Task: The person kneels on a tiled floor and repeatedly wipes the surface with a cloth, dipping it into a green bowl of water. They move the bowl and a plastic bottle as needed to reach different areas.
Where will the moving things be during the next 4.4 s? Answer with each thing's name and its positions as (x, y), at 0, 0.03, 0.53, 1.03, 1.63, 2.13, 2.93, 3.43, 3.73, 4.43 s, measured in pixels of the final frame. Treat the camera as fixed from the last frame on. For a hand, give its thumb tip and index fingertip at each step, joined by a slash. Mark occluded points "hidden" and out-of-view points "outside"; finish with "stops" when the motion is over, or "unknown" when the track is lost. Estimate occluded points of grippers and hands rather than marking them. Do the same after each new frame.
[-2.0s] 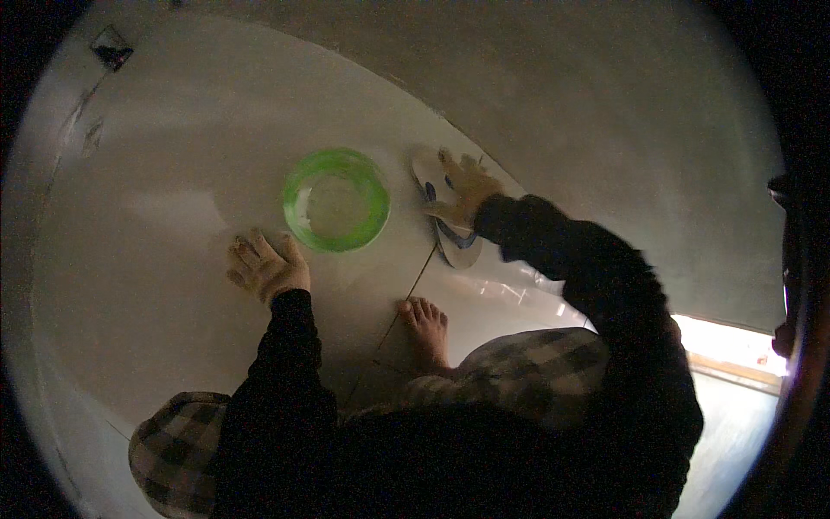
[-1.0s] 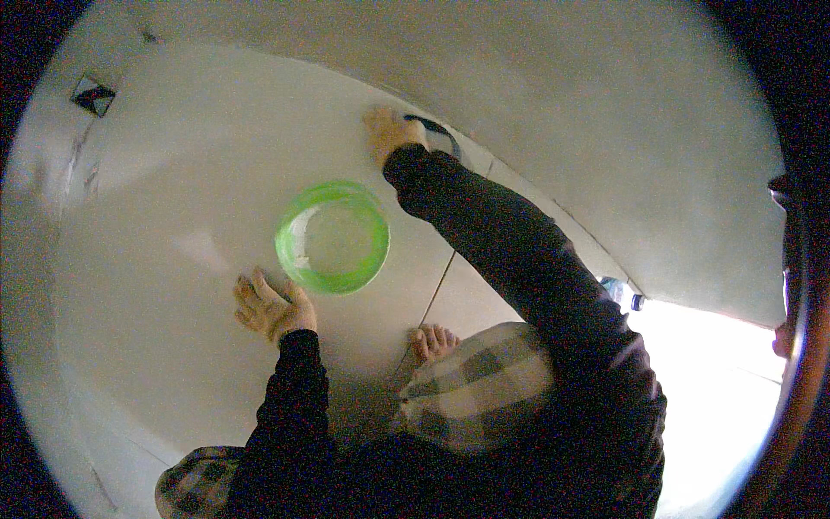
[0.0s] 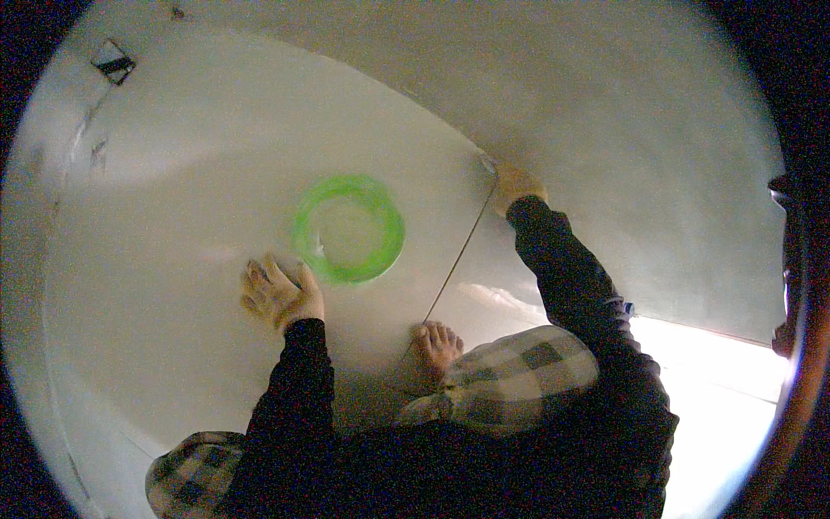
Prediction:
green plastic bowl: (349, 228) (349, 228) (349, 228) (349, 228) (349, 228) (349, 228) (389, 230) (372, 219) (376, 206) (354, 209)
flip-flop sandal with blue strap: (507, 189) (506, 193) (508, 211) (455, 146) (478, 171) (488, 196) (490, 266) (478, 273) (440, 245) (449, 271)
left hand: (296, 268)/(263, 258) (297, 268)/(264, 257) (289, 262)/(254, 250) (288, 271)/(255, 256) (290, 275)/(258, 261) (274, 287)/(247, 271) (324, 210)/(318, 195) (305, 174)/(332, 177) (326, 159)/(331, 160) (298, 168)/(319, 176)
right hand: (489, 184)/(492, 161) (492, 186)/(496, 166) (488, 183)/(499, 154) (405, 127)/(403, 122) (455, 167)/(449, 155) (468, 180)/(471, 180) (492, 257)/(486, 242) (473, 255)/(479, 222) (431, 261)/(399, 232) (444, 273)/(438, 253)

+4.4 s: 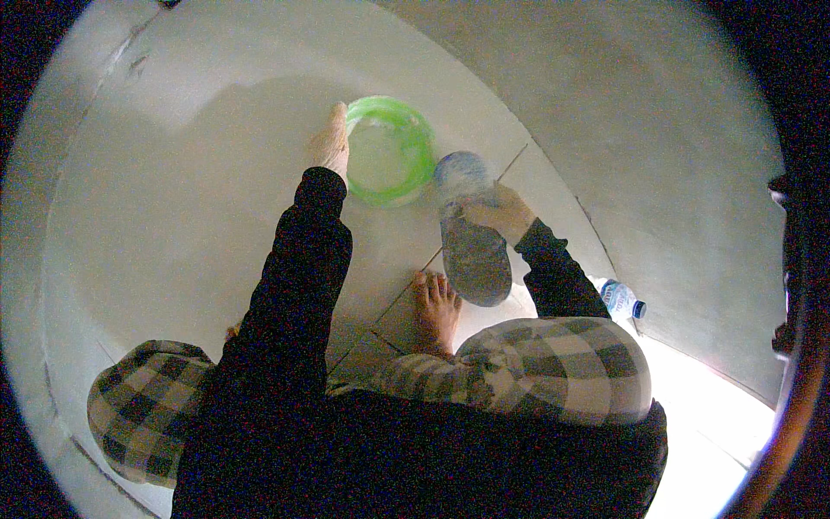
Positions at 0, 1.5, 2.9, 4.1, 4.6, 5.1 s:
green plastic bowl: (386, 149) (362, 173) (363, 186) (388, 199) (389, 204) (390, 209)
flip-flop sandal with blue strap: (471, 230) (542, 53) (546, 227) (503, 236) (501, 238) (488, 244)
left hand: (336, 109)/(356, 122) (333, 133)/(342, 149) (331, 196)/(328, 164) (345, 164)/(349, 161) (350, 162)/(360, 160) (365, 184)/(370, 161)
right hand: (466, 229)/(462, 211) (494, 82)/(485, 73) (533, 199)/(536, 171) (490, 218)/(496, 189) (489, 224)/(488, 194) (484, 242)/(464, 210)

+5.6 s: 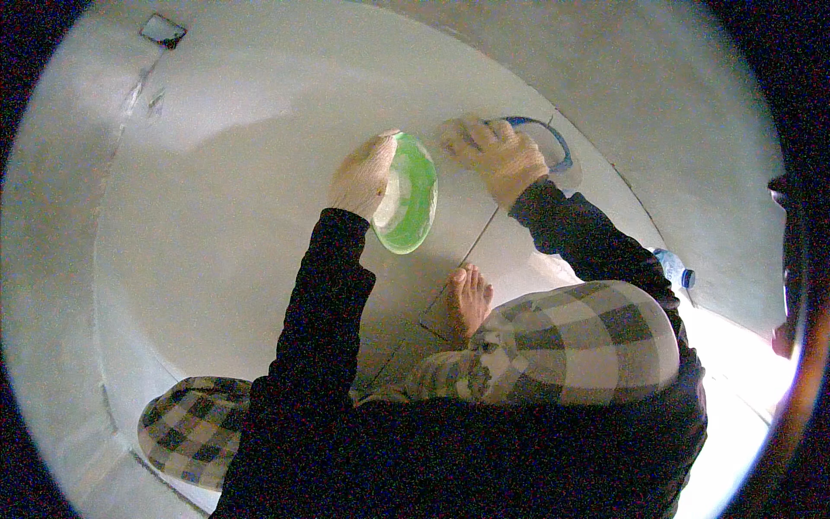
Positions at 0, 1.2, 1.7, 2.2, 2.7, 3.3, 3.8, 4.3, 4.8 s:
green plastic bowl: (403, 192) (408, 197) (410, 201) (406, 177) (416, 182) (420, 182) (376, 169) (371, 215) (371, 215)
flip-flop sandal with blue strap: (516, 148) (481, 162) (491, 172) (528, 204) (498, 219) (507, 232) (533, 256) (537, 170) (532, 160)
left hand: (381, 162)/(389, 138) (383, 146)/(388, 141) (380, 155)/(384, 148) (388, 147)/(386, 128) (395, 155)/(389, 136) (396, 163)/(388, 144) (328, 179)/(320, 172) (306, 202)/(277, 194) (316, 212)/(283, 202)
right hand: (479, 161)/(447, 143) (462, 183)/(429, 162) (470, 192)/(434, 169) (489, 192)/(470, 164) (467, 204)/(450, 178) (459, 214)/(444, 200) (553, 206)/(527, 200) (523, 152)/(541, 114) (511, 124)/(533, 105)

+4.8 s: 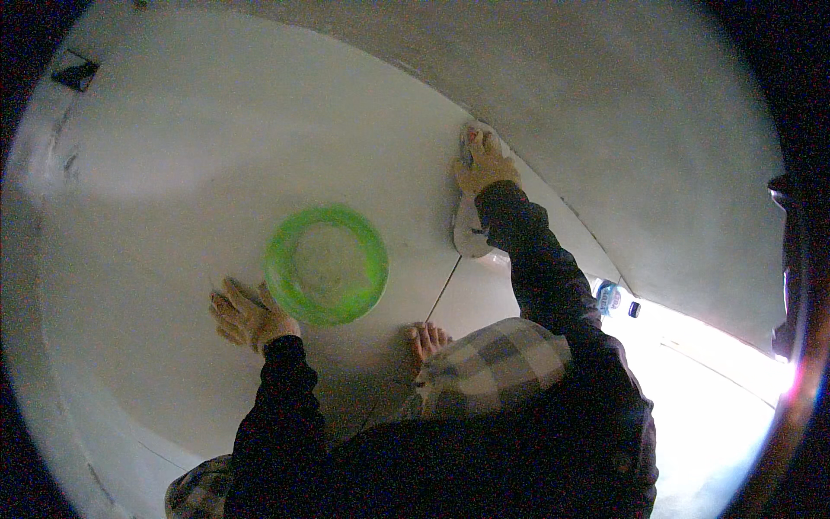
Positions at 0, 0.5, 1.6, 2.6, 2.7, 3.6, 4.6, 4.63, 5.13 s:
green plastic bowl: (326, 263) (326, 263) (326, 263) (326, 263) (326, 263) (326, 263) (329, 254) (329, 252) (313, 223)
flip-flop sandal with blue strap: (476, 195) (530, 257) (530, 233) (501, 173) (502, 175) (520, 196) (453, 238) (445, 235) (510, 276)
right hand: (453, 160)/(473, 132) (494, 224)/(504, 203) (518, 211)/(518, 185) (456, 158)/(454, 136) (469, 162)/(467, 141) (500, 178)/(500, 161) (434, 245)/(405, 226) (428, 247)/(396, 229) (491, 258)/(493, 229)

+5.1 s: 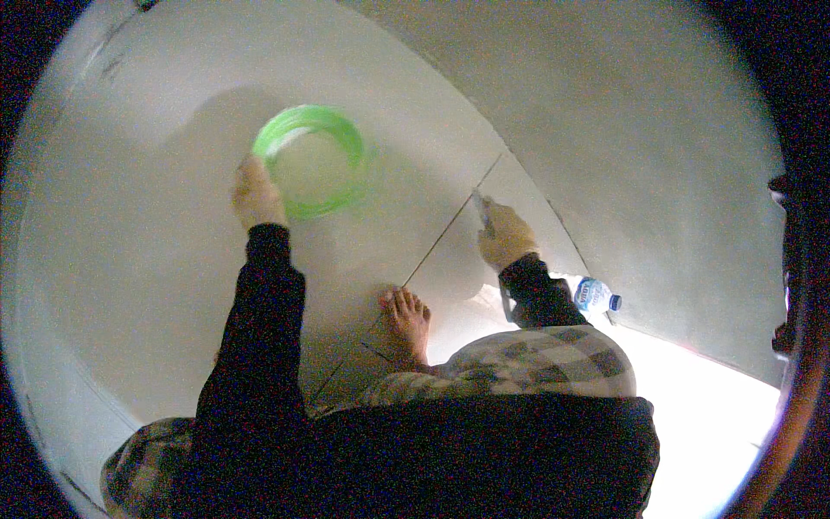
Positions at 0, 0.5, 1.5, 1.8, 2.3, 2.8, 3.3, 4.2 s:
green plastic bowl: (311, 161) (304, 177) (304, 177) (304, 177) (304, 177) (304, 177) (329, 142) (381, 170)
flip-flop sandal with blue strap: (497, 253) (462, 244) (455, 158) (472, 180) (455, 170) (494, 201) (540, 265) (470, 205)
left hand: (260, 166)/(256, 160) (261, 245)/(231, 232) (270, 246)/(241, 232) (269, 261)/(239, 250) (279, 263)/(249, 245) (276, 261)/(251, 249) (257, 146)/(265, 143) (349, 177)/(341, 135)
right hand: (479, 232)/(482, 207) (441, 268)/(462, 221) (444, 148)/(438, 110) (457, 159)/(461, 133) (442, 155)/(430, 124) (481, 179)/(482, 149) (556, 251)/(521, 235) (457, 207)/(440, 168)

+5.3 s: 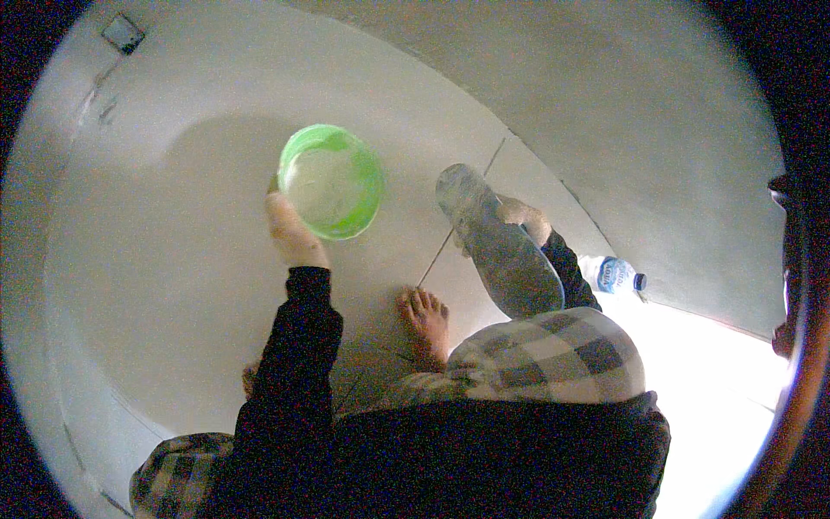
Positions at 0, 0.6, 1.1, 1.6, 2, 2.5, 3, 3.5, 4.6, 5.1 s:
green plastic bowl: (329, 182) (397, 190) (399, 193) (395, 204) (388, 220) (355, 208) (339, 229) stops
flip-flop sandal with blue strap: (501, 244) (474, 188) (485, 243) (469, 273) (473, 239) (468, 254) (513, 210) (516, 217) (546, 240) (513, 205)
left hand: (281, 195)/(284, 181) (367, 166)/(365, 155) (368, 168)/(365, 151) (379, 179)/(369, 162) (371, 182)/(363, 162) (316, 188)/(316, 175) (275, 247)/(258, 235) (285, 253)/(264, 240) (277, 269)/(253, 260) (284, 269)/(262, 258)
right hand: (487, 222)/(463, 221) (453, 206)/(421, 186) (453, 235)/(435, 211) (435, 268)/(428, 265) (427, 224)/(415, 208) (439, 243)/(430, 248) (498, 201)/(503, 165) (505, 184)/(517, 169) (530, 202)/(530, 182) (496, 180)/(491, 149)

